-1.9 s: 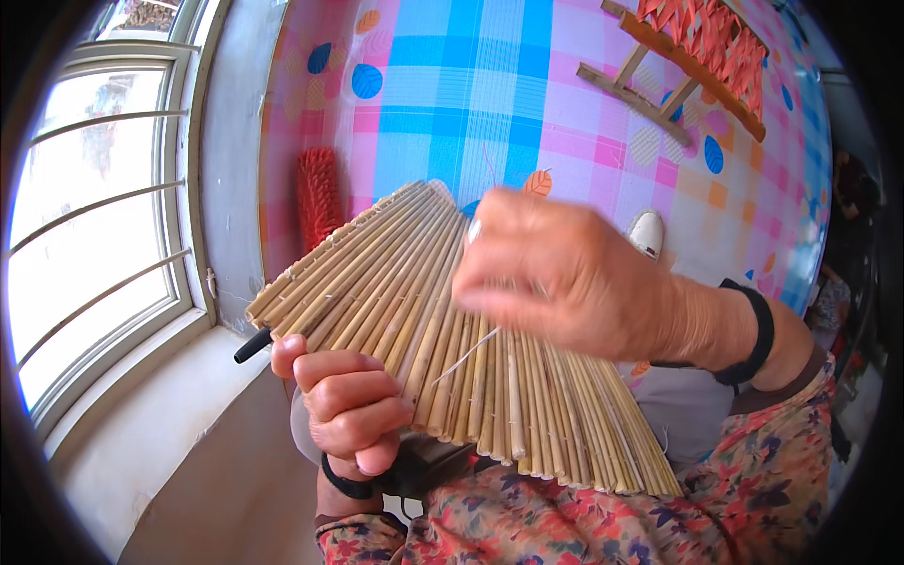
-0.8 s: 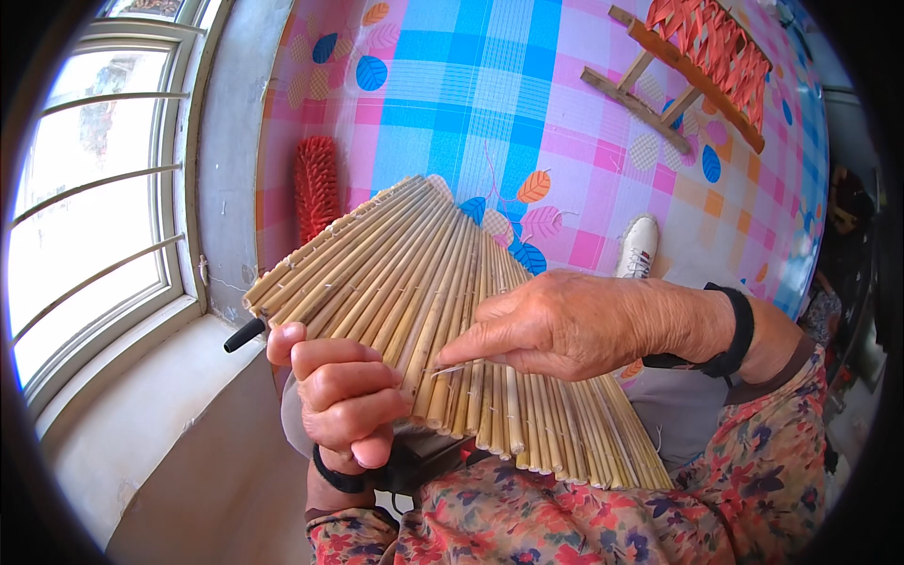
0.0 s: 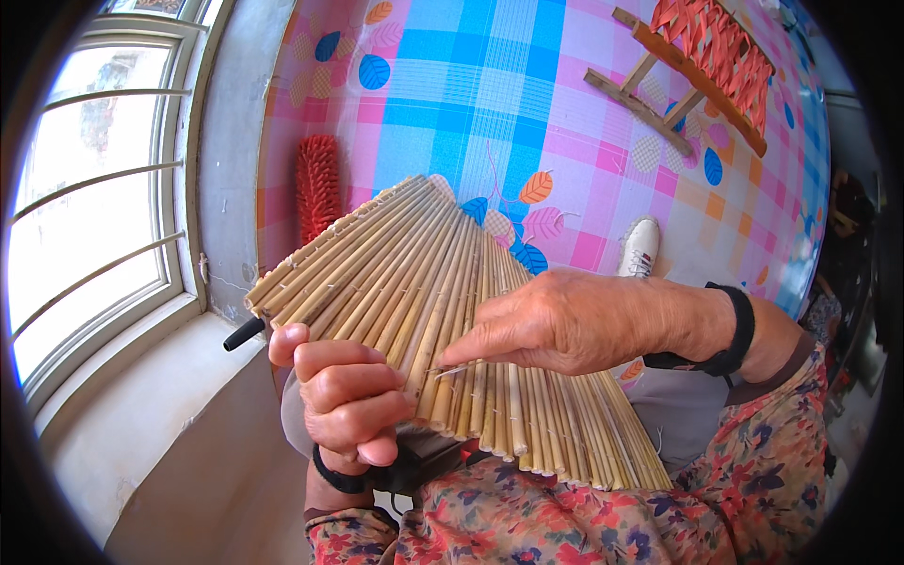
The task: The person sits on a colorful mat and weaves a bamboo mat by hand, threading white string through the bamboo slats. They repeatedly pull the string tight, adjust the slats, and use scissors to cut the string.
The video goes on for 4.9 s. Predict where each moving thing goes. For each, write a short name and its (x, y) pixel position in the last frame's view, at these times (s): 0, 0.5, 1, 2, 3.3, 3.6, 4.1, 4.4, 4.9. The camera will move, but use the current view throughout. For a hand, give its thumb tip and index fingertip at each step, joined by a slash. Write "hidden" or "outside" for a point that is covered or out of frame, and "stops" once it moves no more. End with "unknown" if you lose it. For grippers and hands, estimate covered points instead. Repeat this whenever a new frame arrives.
bamboo slat mat: (455, 328) (442, 332) (436, 393) (461, 335) (451, 322) (461, 309) (453, 321) stops
white string with needle: (458, 369) (445, 366) (488, 331) (583, 245) hidden hidden hidden hidden hidden
left hand: (397, 465)/(411, 405) (414, 429)/(415, 394) (432, 330)/(430, 296) (429, 198)/(427, 182) (442, 199)/(427, 190) (472, 183)/(441, 175) (453, 191)/(430, 182) stops
right hand: (496, 368)/(450, 364) (494, 357)/(477, 352) (530, 288)/(493, 288) (584, 235)/(554, 235) (576, 251)/(555, 246) (585, 236)/(570, 231) (571, 246)/(567, 241) (565, 245)/(557, 231) (561, 254)/(524, 231)

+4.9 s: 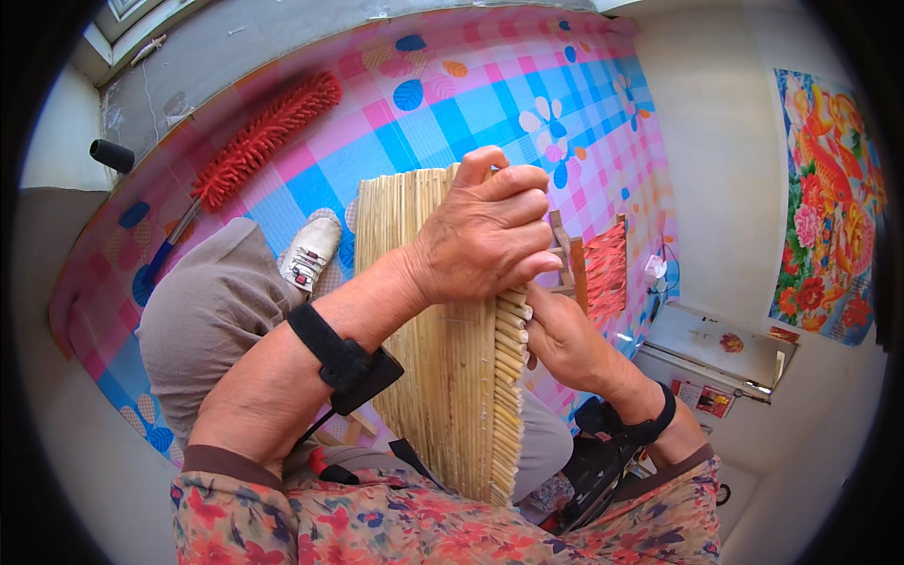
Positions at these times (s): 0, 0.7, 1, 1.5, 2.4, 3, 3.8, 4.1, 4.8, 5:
bamboo slat mat: (445, 325) (462, 389) (583, 444) (572, 450) (474, 369) (536, 399) stops
white string with needle: hidden hidden hidden hidden (324, 476) hidden hidden hidden (460, 463) (470, 454)
left hand: (551, 256)/(525, 242) (516, 283)/(541, 250) (521, 387)/(585, 354) (470, 427)/(464, 395) (288, 447)/(284, 405) (400, 463)/(375, 451) (426, 443)/(413, 432) (426, 438)/(414, 427) (440, 439)/(445, 409) (439, 433)/(454, 398)
right hand: (520, 325)/(503, 299) (499, 392)/(514, 358) (613, 440)/(629, 417) (599, 465)/(612, 460) (378, 489)/(383, 466) (418, 466)/(412, 451) (445, 453)/(455, 446) (440, 433)/(442, 431) (465, 509)/(473, 510) (484, 496)/(490, 498)

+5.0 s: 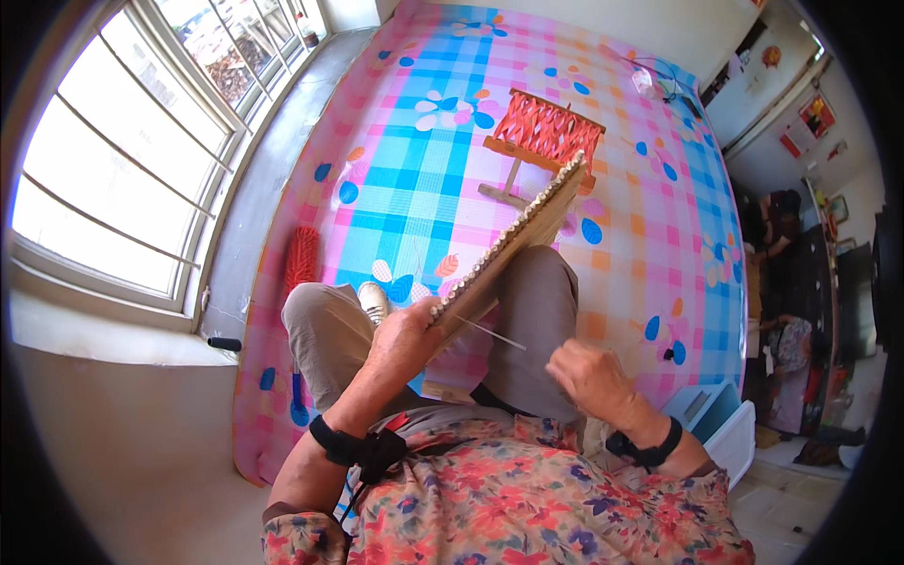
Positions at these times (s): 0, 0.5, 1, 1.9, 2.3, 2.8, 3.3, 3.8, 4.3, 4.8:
bamboo slat mat: (508, 257) (485, 264) (485, 254) (464, 251) (406, 193) (354, 262) stops
white string with needle: (492, 333) (485, 284) (450, 288) (449, 284) (371, 281) (322, 357) (325, 362) stops
left hand: (439, 329)/(437, 300) (424, 312)/(413, 294) (420, 299)/(408, 287) (396, 310)/(384, 291) (343, 311)/(336, 281) (323, 378)/(319, 357) (326, 380)/(322, 357) stops
right hand: (553, 369)/(564, 368) (523, 262)/(521, 263) (465, 264)/(445, 276) (474, 267)/(462, 255) (404, 260)/(396, 249) (319, 351)/(316, 345) (342, 357)/(324, 350) (335, 356)/(322, 349) (333, 351)/(326, 346) (337, 351)/(331, 348)

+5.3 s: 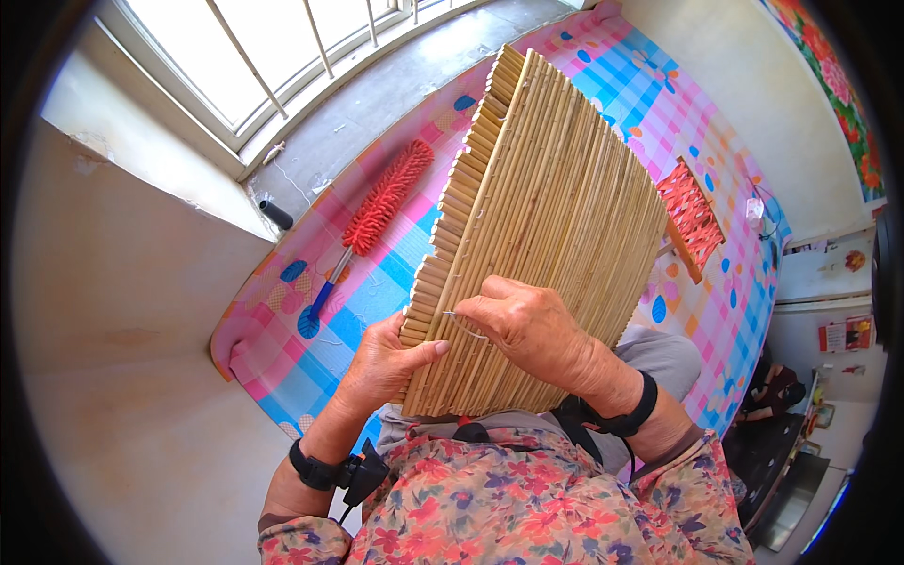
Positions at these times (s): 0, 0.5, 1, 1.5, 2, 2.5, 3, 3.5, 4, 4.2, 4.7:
bamboo slat mat: (540, 234) (540, 234) (541, 232) (571, 233) (609, 320) (615, 342) stops
white string with needle: (465, 328) (465, 326) (466, 327) (511, 368) (547, 400) (574, 424) hidden hidden hidden hidden hidden
left hand: (448, 347)/(445, 314) (448, 345)/(445, 313) (447, 342)/(446, 311) (487, 346)/(486, 318) (540, 373)/(546, 362) (548, 408)/(566, 379) (543, 408)/(579, 366) stops
right hand: (480, 323)/(471, 317) (481, 322)/(471, 314) (481, 322)/(468, 313) (521, 331)/(512, 322) (580, 379)/(576, 367) (580, 418)/(579, 407) stops

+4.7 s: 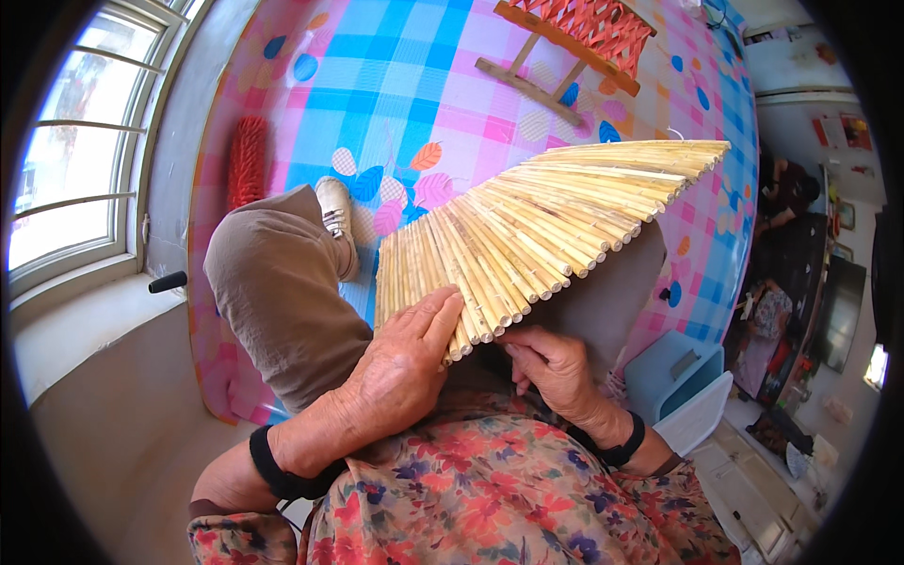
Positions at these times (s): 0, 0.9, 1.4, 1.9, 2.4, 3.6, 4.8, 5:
bamboo slat mat: (520, 237) (518, 238) (509, 247) (515, 238) (521, 225) (487, 232) (371, 228) (370, 227)
left hand: (433, 363)/(456, 294) (444, 362)/(463, 287) (461, 379)/(474, 298) (454, 358)/(480, 294) (444, 355)/(472, 289) (360, 267)/(389, 246) (343, 319)/(346, 303) (345, 315)/(343, 298)
right hand: (508, 349)/(493, 339) (501, 332)/(490, 324) (527, 332)/(516, 328) (522, 323)/(512, 304) (508, 316)/(495, 316) (529, 257)/(528, 252) (350, 280)/(367, 273) (344, 273)/(367, 274)

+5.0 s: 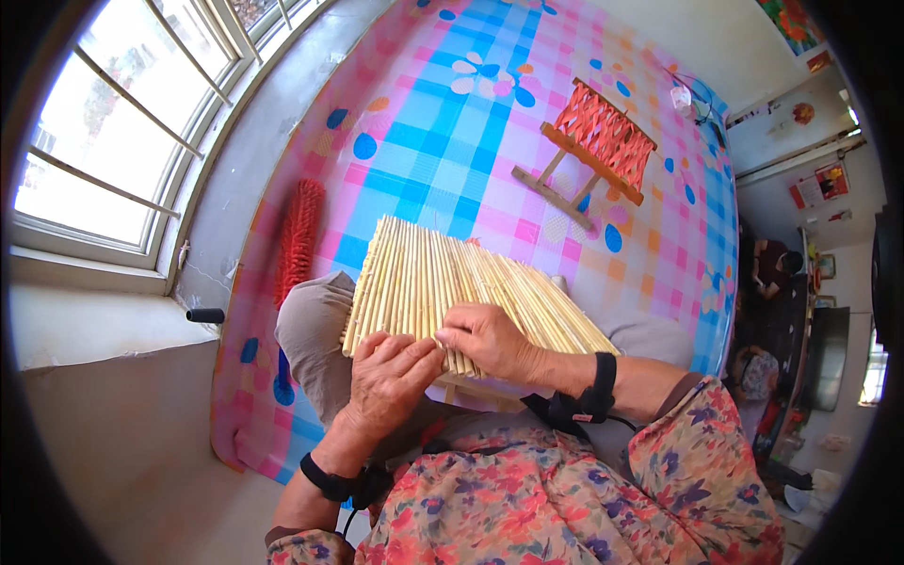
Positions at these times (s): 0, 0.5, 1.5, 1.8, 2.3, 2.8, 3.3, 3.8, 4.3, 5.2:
bamboo slat mat: (466, 299) (452, 313) (472, 309) (468, 304) (458, 299) (455, 303) (460, 301) (467, 300) (477, 303) (478, 304)
white string with needle: (439, 340) (445, 308) (442, 305) (441, 328) (439, 339) (465, 323) (470, 318) (472, 340) (463, 347) (464, 344)
left hand: (434, 368)/(439, 353) (429, 371)/(441, 355) (418, 361)/(438, 341) (377, 347)/(379, 320) (379, 350)/(382, 324) (379, 350)/(382, 326) (373, 349)/(378, 325) (344, 353)/(356, 326) (375, 352)/(379, 340) (366, 354)/(370, 333)
right hand: (440, 333)/(454, 337) (454, 259)/(460, 278) (436, 254)/(437, 270) (458, 308)/(447, 308) (463, 328)/(446, 333) (475, 292)/(459, 285) (484, 277)/(469, 270) (498, 333)/(488, 324) (496, 361)/(485, 350) (494, 354)/(484, 342)

